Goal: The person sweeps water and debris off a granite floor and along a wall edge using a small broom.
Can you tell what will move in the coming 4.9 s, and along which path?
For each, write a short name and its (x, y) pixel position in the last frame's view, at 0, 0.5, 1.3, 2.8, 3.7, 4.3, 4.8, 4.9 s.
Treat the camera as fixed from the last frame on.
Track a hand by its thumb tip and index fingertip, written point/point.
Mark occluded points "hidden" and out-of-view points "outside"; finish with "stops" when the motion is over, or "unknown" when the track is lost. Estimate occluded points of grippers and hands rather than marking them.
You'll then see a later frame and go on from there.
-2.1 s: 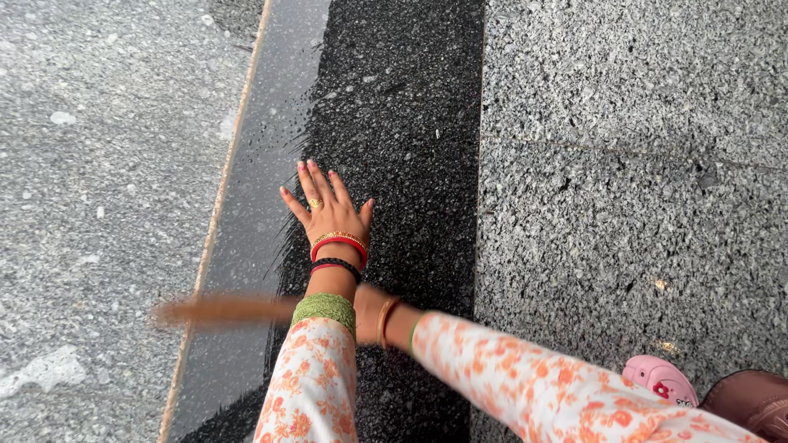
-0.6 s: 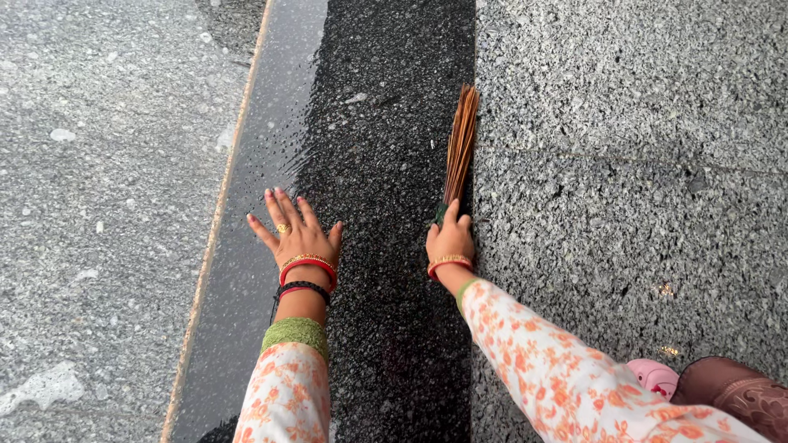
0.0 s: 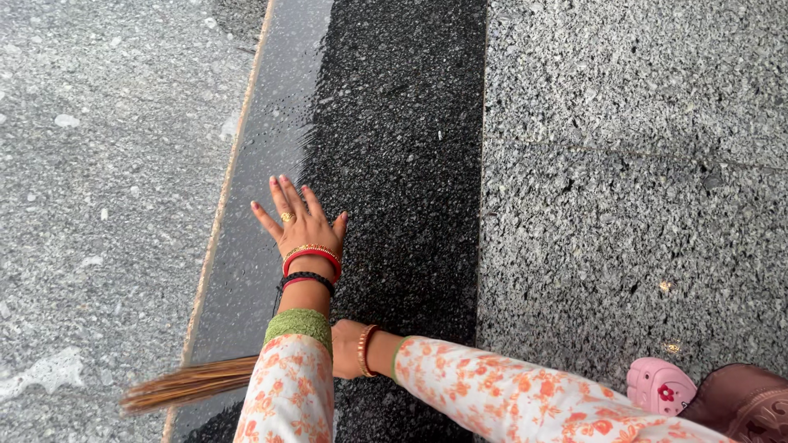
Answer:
small brown stick broom: (222, 375) (446, 148) (541, 145) (434, 133) (545, 117) (552, 98) (393, 113) (361, 115)
left hand: (344, 213)/(303, 185) (336, 213)/(293, 182) (350, 233)/(305, 206) (480, 156)/(439, 124) (490, 116)/(465, 74) (452, 111)/(426, 72) (437, 110)/(411, 72) (435, 108)/(409, 68)
right hand: (317, 362)/(317, 356) (441, 222)/(455, 188) (522, 214)/(538, 195) (456, 201)/(452, 177) (529, 193)/(546, 167) (544, 169)/(556, 153) (427, 187)/(426, 171) (416, 196)/(411, 167)

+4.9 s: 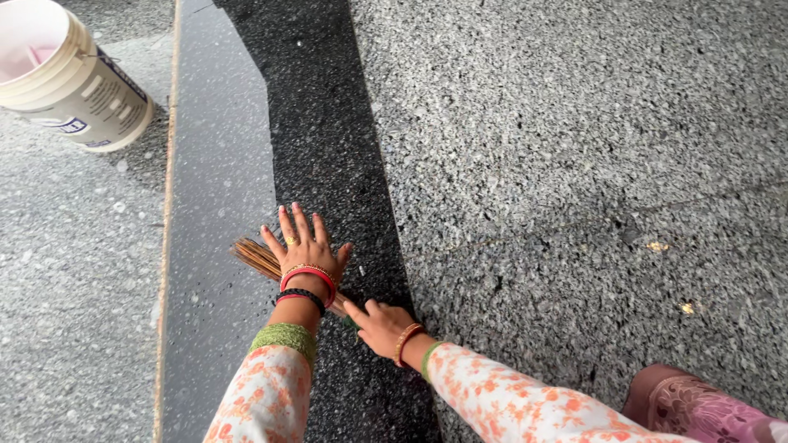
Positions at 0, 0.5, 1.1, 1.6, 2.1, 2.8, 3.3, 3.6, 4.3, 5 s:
small brown stick broom: (281, 271) (442, 184) (284, 219) (314, 178) (328, 182) (247, 247) (337, 200) (209, 292) (192, 313) (261, 227)
left hand: (349, 244)/(314, 213) (335, 243)/(296, 209) (312, 231)/(267, 211) (300, 242)/(255, 222) (306, 241)/(262, 214) (308, 253)/(268, 224) (293, 260)/(252, 233) (282, 260)/(239, 231) (262, 273)/(217, 246) (270, 268)/(225, 240)
right hand: (359, 330)/(346, 301) (439, 254)/(454, 227) (346, 282)/(343, 255) (348, 227)/(352, 224) (369, 230)/(365, 234) (328, 289)/(304, 269) (375, 272)/(365, 249) (304, 326)/(282, 314) (282, 350)/(254, 340) (321, 267)/(299, 254)

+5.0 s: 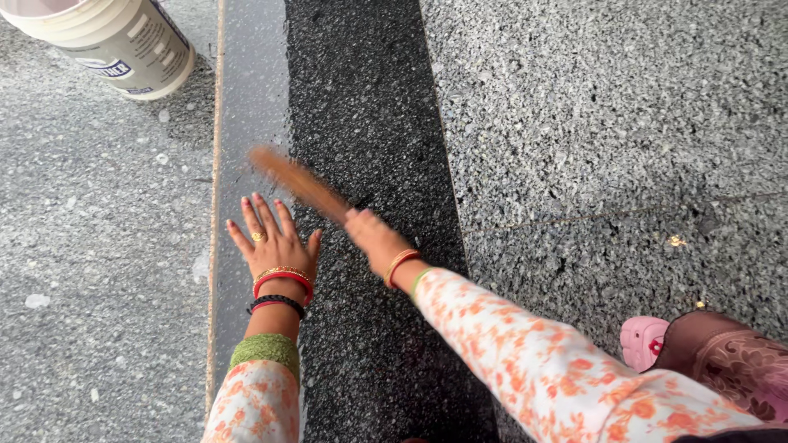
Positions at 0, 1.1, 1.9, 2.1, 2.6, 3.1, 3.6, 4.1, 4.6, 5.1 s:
small brown stick broom: (308, 188) (440, 144) (398, 152) (423, 122) (466, 84) (464, 80) (539, 46) (504, 67) (693, 52) (529, 55)
left hand: (318, 231)/(275, 198) (315, 238)/(275, 204) (367, 208)/(327, 177) (393, 192)/(357, 162) (451, 159)/(420, 126) (475, 125)/(441, 97) (516, 114)/(487, 81) (530, 111)/(504, 78) (533, 120)/(510, 85) (535, 114)/(513, 79)
right hand: (366, 235)/(344, 219) (464, 221)/(463, 190) (461, 207)/(442, 180) (469, 187)/(457, 160) (499, 148)/(495, 123) (506, 138)/(497, 117) (567, 117)/(567, 90) (533, 124)/(531, 112) (656, 122)/(670, 98) (560, 100)/(558, 98)

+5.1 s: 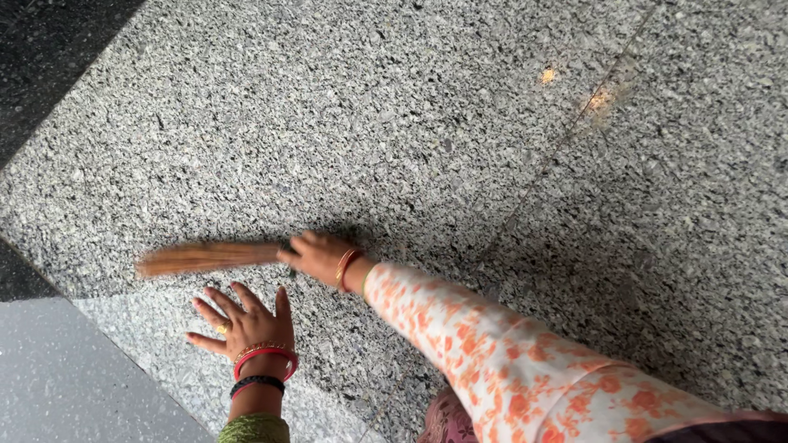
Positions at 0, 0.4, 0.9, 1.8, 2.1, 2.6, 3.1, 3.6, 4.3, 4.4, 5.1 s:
small brown stick broom: (219, 256) (308, 108) (204, 239) (217, 233) (292, 163) (220, 245) (237, 256) (293, 180) (266, 176) (315, 149) (208, 263)
left hand: (283, 290)/(232, 279) (287, 291)/(237, 281) (278, 306)/(226, 298) (263, 331)/(212, 327) (274, 337)/(224, 334) (279, 346)/(229, 342) (264, 363)/(211, 362) (273, 356)/(222, 352) (275, 357)/(224, 353) (276, 357)/(224, 352) (251, 394)/(198, 369)
right hand: (290, 257)/(291, 245) (349, 175)/(341, 153) (297, 249)/(271, 236) (302, 252)/(279, 240) (346, 227)/(333, 203) (308, 263)/(289, 245) (303, 296)/(298, 274) (346, 233)/(345, 209) (324, 221)/(325, 213) (351, 212)/(351, 198) (282, 274)/(262, 249)

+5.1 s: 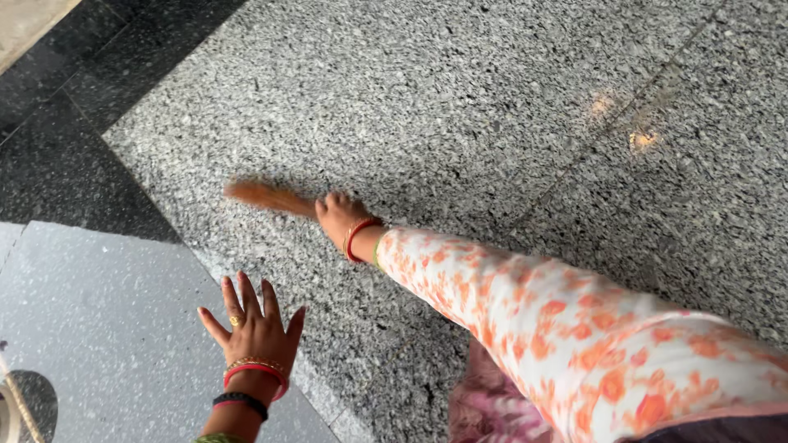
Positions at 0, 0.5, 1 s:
small brown stick broom: (278, 199) (361, 206) (240, 255)
left hand: (299, 308)/(260, 280) (277, 306)/(240, 280) (250, 323)/(210, 297)
right hand: (335, 221)/(322, 197) (379, 279)/(387, 254) (299, 307)/(291, 277)

